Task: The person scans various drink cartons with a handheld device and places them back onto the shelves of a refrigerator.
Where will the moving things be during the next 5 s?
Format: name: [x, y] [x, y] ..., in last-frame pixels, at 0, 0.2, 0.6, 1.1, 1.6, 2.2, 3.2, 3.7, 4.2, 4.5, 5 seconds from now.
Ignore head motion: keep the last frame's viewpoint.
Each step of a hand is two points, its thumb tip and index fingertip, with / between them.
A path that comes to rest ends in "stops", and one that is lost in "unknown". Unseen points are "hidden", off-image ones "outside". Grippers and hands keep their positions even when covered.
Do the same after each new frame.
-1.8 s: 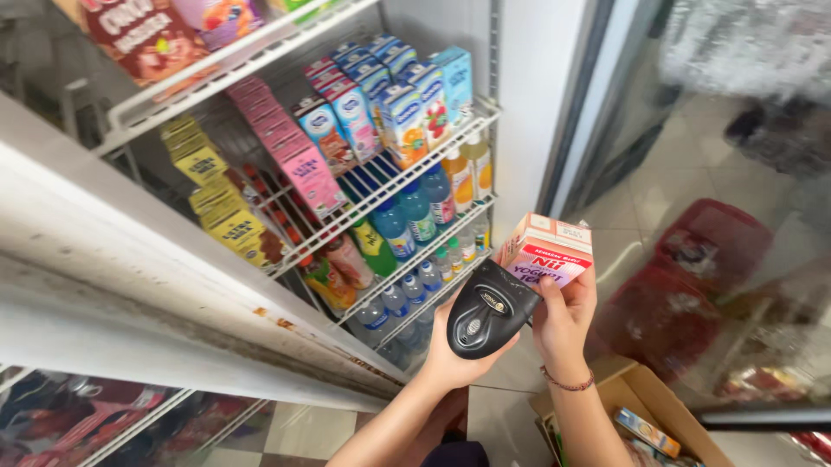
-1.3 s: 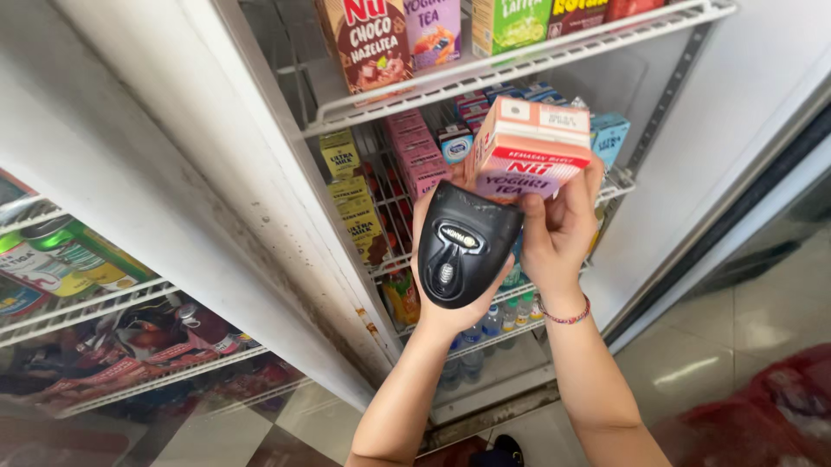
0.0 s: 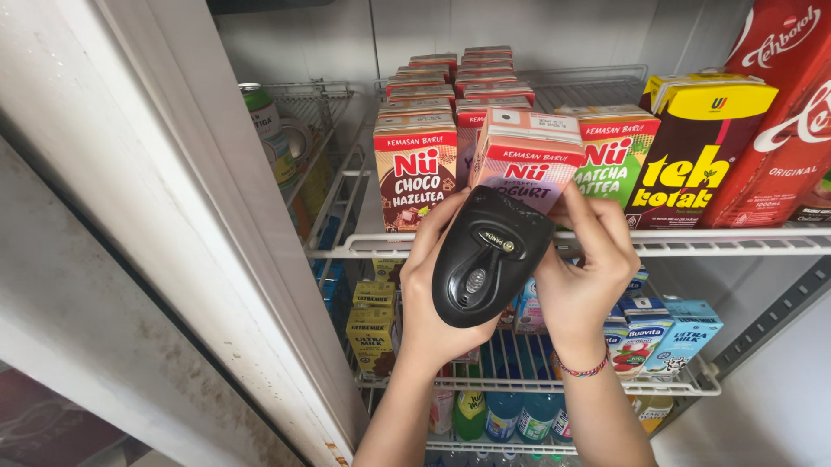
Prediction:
black handheld barcode scanner: [488, 257] [492, 251] [493, 245] [550, 399] outside outside outside outside outside outside outside
pink and purple Nu yogurt tea carton: [525, 169] [514, 170] [508, 164] [470, 190] stops
left hand: [508, 283]/[489, 213] [507, 276]/[480, 202] [509, 271]/[474, 196] [576, 412]/[563, 373] outside outside outside outside outside outside outside
right hand: [537, 223]/[569, 177] [533, 223]/[557, 169] [532, 222]/[551, 168] [605, 357]/[633, 347] outside outside outside outside outside outside outside

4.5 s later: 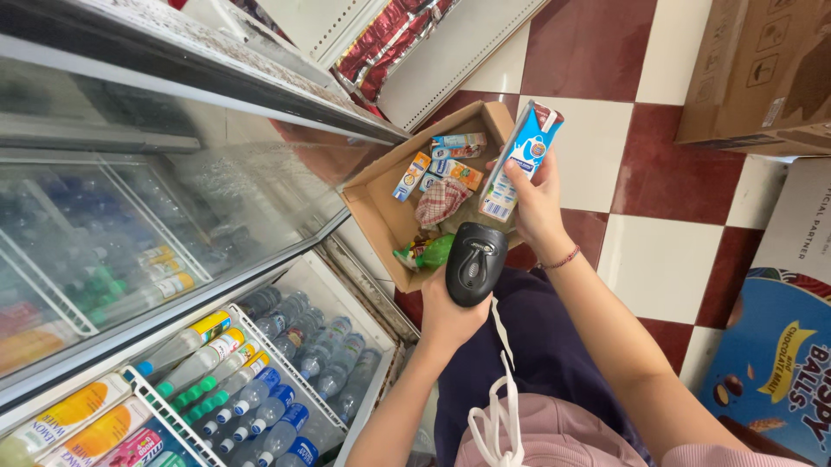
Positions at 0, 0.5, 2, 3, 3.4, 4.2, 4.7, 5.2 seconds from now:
black handheld barcode scanner: [475, 263] [447, 292] outside outside outside outside outside outside
blue and brown Frisian Flag milk carton: [519, 162] [531, 218] outside outside outside outside outside hidden
left hand: [488, 284]/[479, 267] [484, 329]/[469, 305] outside outside outside outside outside outside
right hand: [507, 163]/[519, 140] [542, 232]/[545, 176] outside outside outside outside outside outside/[348, 458]

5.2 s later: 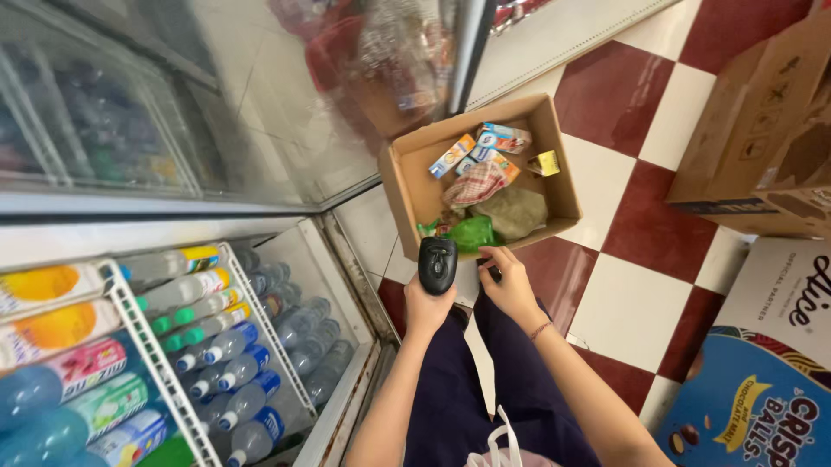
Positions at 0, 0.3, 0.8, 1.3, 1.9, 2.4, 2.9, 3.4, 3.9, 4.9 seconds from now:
black handheld barcode scanner: [438, 265] [471, 198] [468, 180] [464, 182] [471, 166] [475, 153] [483, 181] [489, 182] [485, 204] [367, 258]
yellow Ultra Milk carton: [545, 163] [545, 163] [545, 163] [467, 213] [484, 193] [528, 166] [547, 153] [540, 142] [548, 125] [401, 166]
left hand: [451, 281]/[442, 271] [479, 211]/[472, 201] [477, 196]/[474, 192] [472, 198]/[468, 192] [482, 182]/[477, 171] [492, 175]/[492, 154] [513, 203]/[513, 176] [514, 209]/[509, 171] [504, 224]/[492, 209] [401, 271]/[362, 243]
right hand: [482, 269]/[481, 249] [515, 215]/[519, 199] [471, 223]/[487, 212] [465, 210]/[482, 201] [485, 189]/[500, 178] [569, 133]/[561, 121] [578, 110]/[573, 86] [580, 116]/[529, 101] [556, 112]/[541, 52] [403, 190]/[378, 164]

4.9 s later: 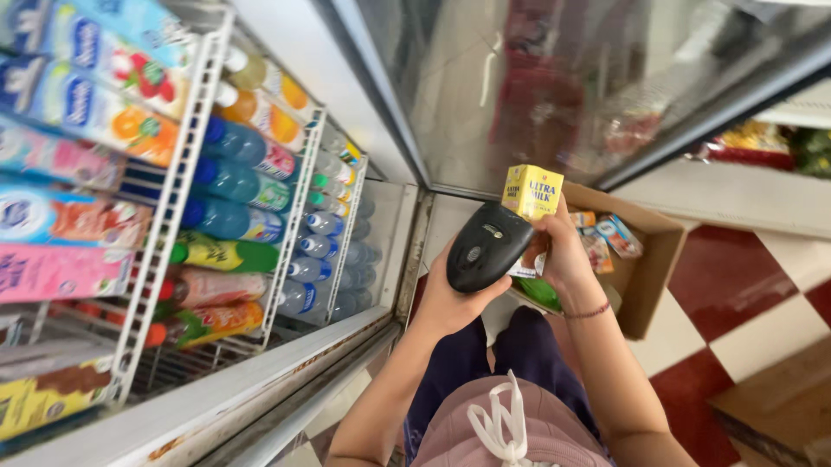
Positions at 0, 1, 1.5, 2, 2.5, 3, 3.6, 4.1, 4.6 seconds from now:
black handheld barcode scanner: [487, 248] [33, 402] outside outside outside outside outside outside outside
yellow Ultra Milk carton: [531, 208] [2, 318] outside outside outside outside outside outside outside
left hand: [507, 280]/[491, 233] [82, 388]/[15, 376] outside outside outside outside outside outside outside
right hand: [540, 222]/[534, 187] [52, 348]/outside outside outside outside outside outside outside outside

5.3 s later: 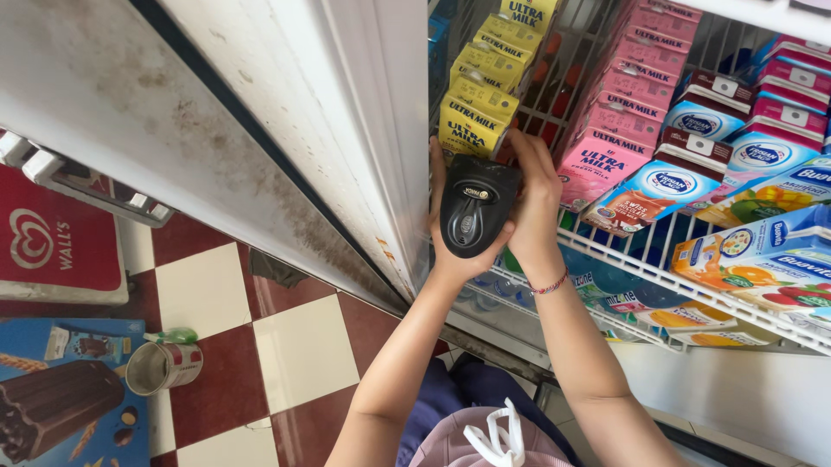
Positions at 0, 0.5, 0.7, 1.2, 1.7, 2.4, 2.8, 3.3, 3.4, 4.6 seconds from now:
black handheld barcode scanner: [476, 206] [472, 212] [471, 215] [475, 269] [540, 461] outside outside outside outside outside
yellow Ultra Milk carton: [475, 122] [472, 128] [472, 130] [366, 148] stops
left hand: [517, 222]/[486, 166] [512, 224]/[470, 168] [509, 224]/[480, 185] [511, 288]/[477, 212] outside outside outside outside outside outside
right hand: [496, 170]/[509, 126] [500, 179]/[507, 133] [499, 181]/[504, 130] [496, 228]/[520, 190] outside outside outside outside outside outside

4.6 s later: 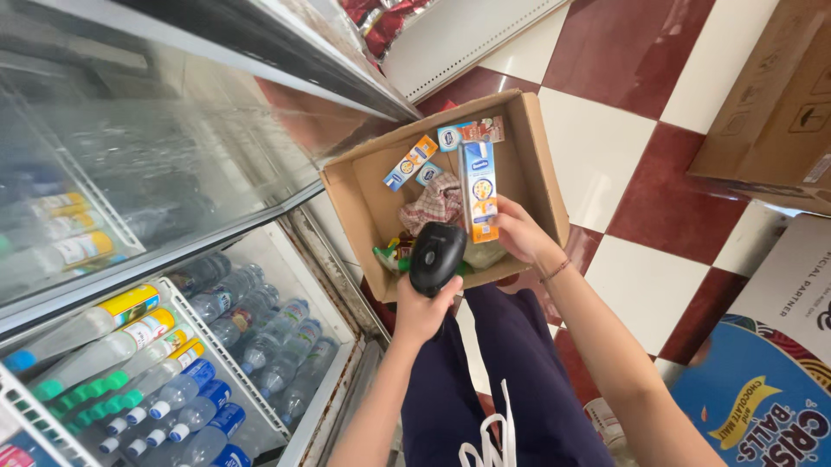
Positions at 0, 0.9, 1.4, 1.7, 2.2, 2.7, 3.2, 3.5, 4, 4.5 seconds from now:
black handheld barcode scanner: [436, 258] outside outside outside outside outside outside outside outside hidden
Buavita orange juice carton: [479, 192] outside outside outside outside outside outside hidden hidden hidden
left hand: [458, 280]/[453, 275] outside outside outside outside outside outside outside unknown
right hand: [492, 223]/[472, 199] [557, 343]/[495, 268] [495, 414]/[437, 320] [462, 400]/[356, 342] outside outside outside unknown

